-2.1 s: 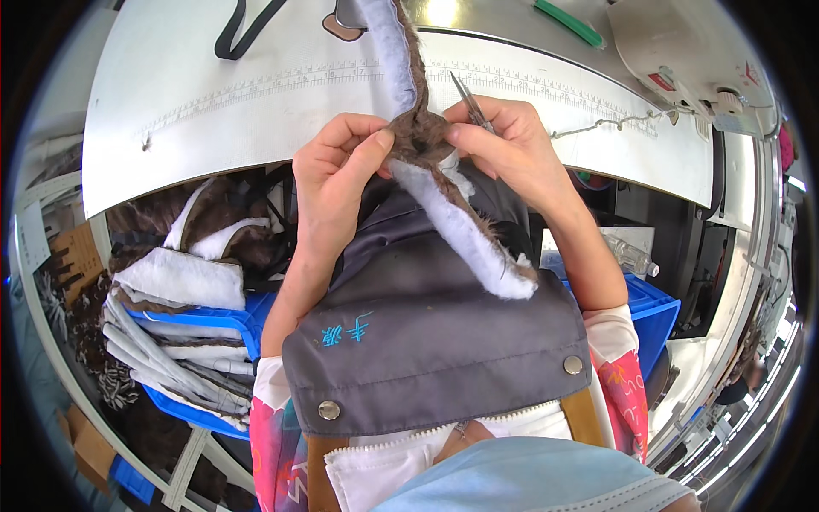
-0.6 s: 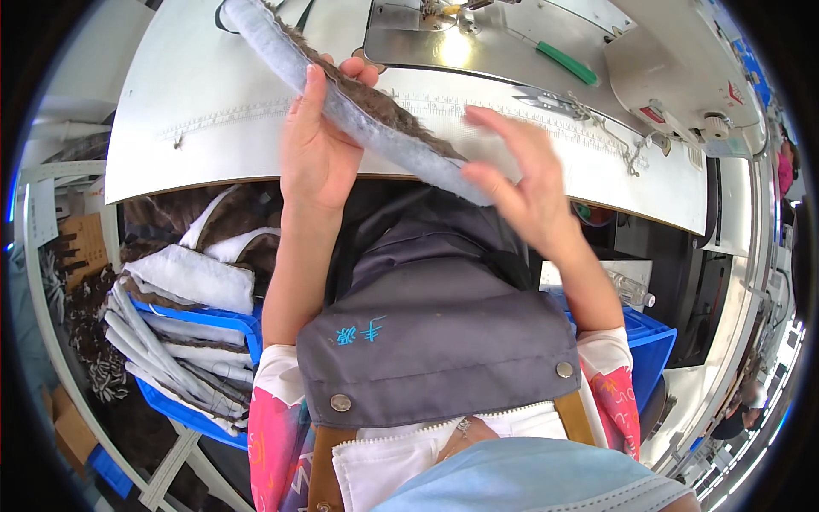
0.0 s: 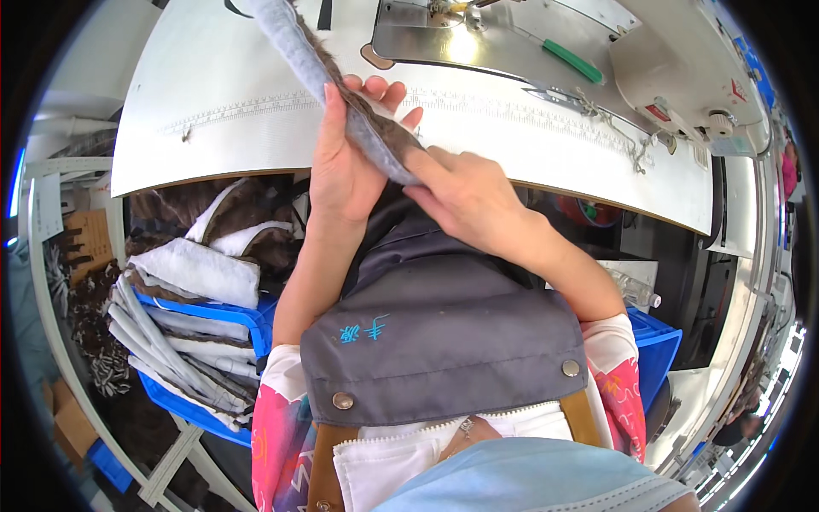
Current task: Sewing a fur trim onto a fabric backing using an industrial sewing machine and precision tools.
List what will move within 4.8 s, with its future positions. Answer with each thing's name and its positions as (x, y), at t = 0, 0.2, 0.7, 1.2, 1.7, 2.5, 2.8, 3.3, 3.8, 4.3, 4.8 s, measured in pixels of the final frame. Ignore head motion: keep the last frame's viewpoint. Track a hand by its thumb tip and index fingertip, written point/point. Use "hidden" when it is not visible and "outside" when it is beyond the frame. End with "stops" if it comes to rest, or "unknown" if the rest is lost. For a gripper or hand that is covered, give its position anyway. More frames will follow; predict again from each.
gray and brown fur strip: (365, 125) (366, 138) (373, 146) (374, 150) (379, 150) (377, 128) (353, 108) (406, 93) (412, 69) (418, 56) (419, 46)
left hand: (327, 93)/(364, 84) (322, 93)/(361, 101) (310, 91)/(343, 103) (314, 94)/(341, 105) (329, 98)/(360, 112) (388, 129)/(395, 107) (341, 82)/(352, 78) (402, 44)/(408, 54) (409, 14)/(394, 17) outside (392, 41)/(420, 20)
right hand: (427, 186)/(413, 164) (417, 187)/(397, 157) (426, 210)/(441, 196) (426, 213)/(426, 190) (417, 225)/(459, 214) (445, 185)/(456, 137) (452, 184)/(461, 186) (474, 127)/(456, 80) (440, 95)/(423, 73) (445, 59)/(437, 40) (447, 58)/(443, 45)

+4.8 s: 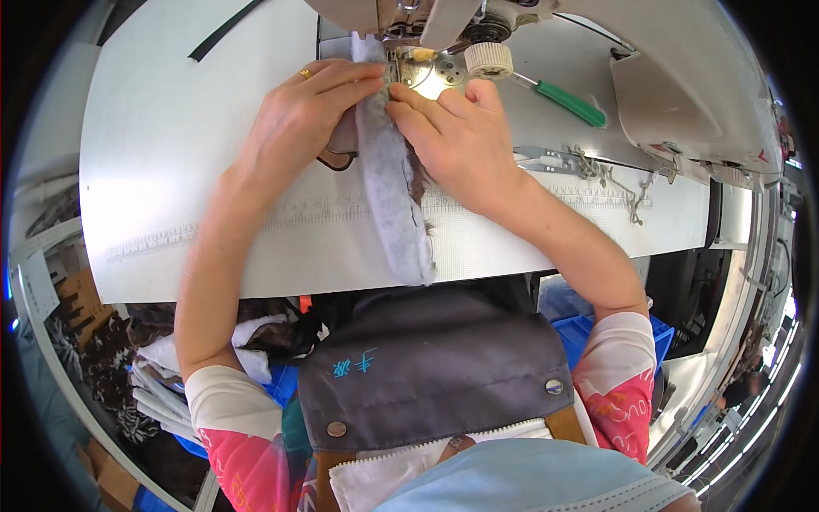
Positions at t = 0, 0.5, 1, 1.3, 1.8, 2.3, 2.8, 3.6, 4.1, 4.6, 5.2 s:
gray and brown fur strip: (376, 115) (381, 109) (385, 108) (385, 114) (393, 135) (387, 126) (388, 127) (387, 128) (385, 127) (386, 131) (386, 106)
green-handled awl: (562, 100) (562, 100) (562, 100) (562, 100) (562, 100) (562, 100) (557, 100) (421, 162) (439, 149) (435, 175) (451, 137)
left hand: (341, 109)/(372, 75) (345, 80)/(373, 63) (354, 70)/(371, 59) (347, 77)/(368, 65) (371, 130)/(379, 111) (377, 153)/(385, 137) (382, 153)/(387, 136) (381, 154)/(390, 130) (379, 157)/(390, 134) (379, 157)/(392, 136) (380, 114)/(388, 94)
right hand: (413, 126)/(407, 111) (413, 112)/(412, 103) (414, 107)/(412, 102) (440, 200)/(431, 168) (431, 243)/(418, 227) (561, 161)/(563, 143) (552, 113)/(566, 100) (429, 186)/(434, 155) (438, 168)/(442, 129) (444, 189)/(436, 156) (458, 156)/(442, 117)

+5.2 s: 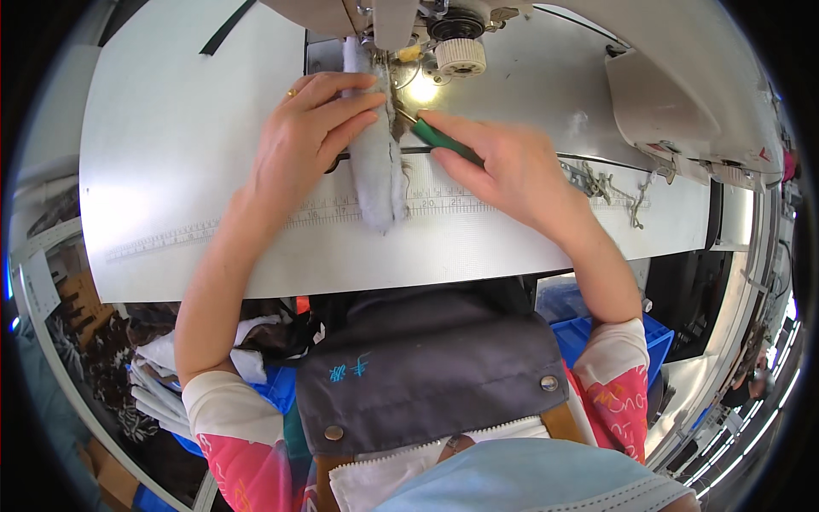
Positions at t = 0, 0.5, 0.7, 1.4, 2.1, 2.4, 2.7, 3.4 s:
gray and brown fur strip: (372, 109) (369, 104) (370, 96) (361, 86) (220, 63) (215, 322) (197, 292) (261, 195)
green-handled awl: (438, 138) (448, 145) (449, 134) (548, 114) (552, 112) (562, 120) stops
black strap: (227, 28) (227, 28) (227, 28) (227, 28) (186, 96) (157, 176) (351, 303) (428, 312)
left hand: (366, 117)/(374, 96) (375, 151)/(372, 117) (371, 134)/(368, 103) (354, 86)/(348, 68) (207, 32)/(222, 22) (195, 420)/(191, 321) (245, 348)/(254, 270) (115, 137)/(131, 139)
right hand: (446, 157)/(429, 118) (457, 160)/(439, 123) (457, 151)/(444, 116) (546, 125)/(546, 96) (549, 116)/(554, 90) (371, 233)/(318, 202) (322, 358)/(319, 345) (457, 339)/(471, 345)

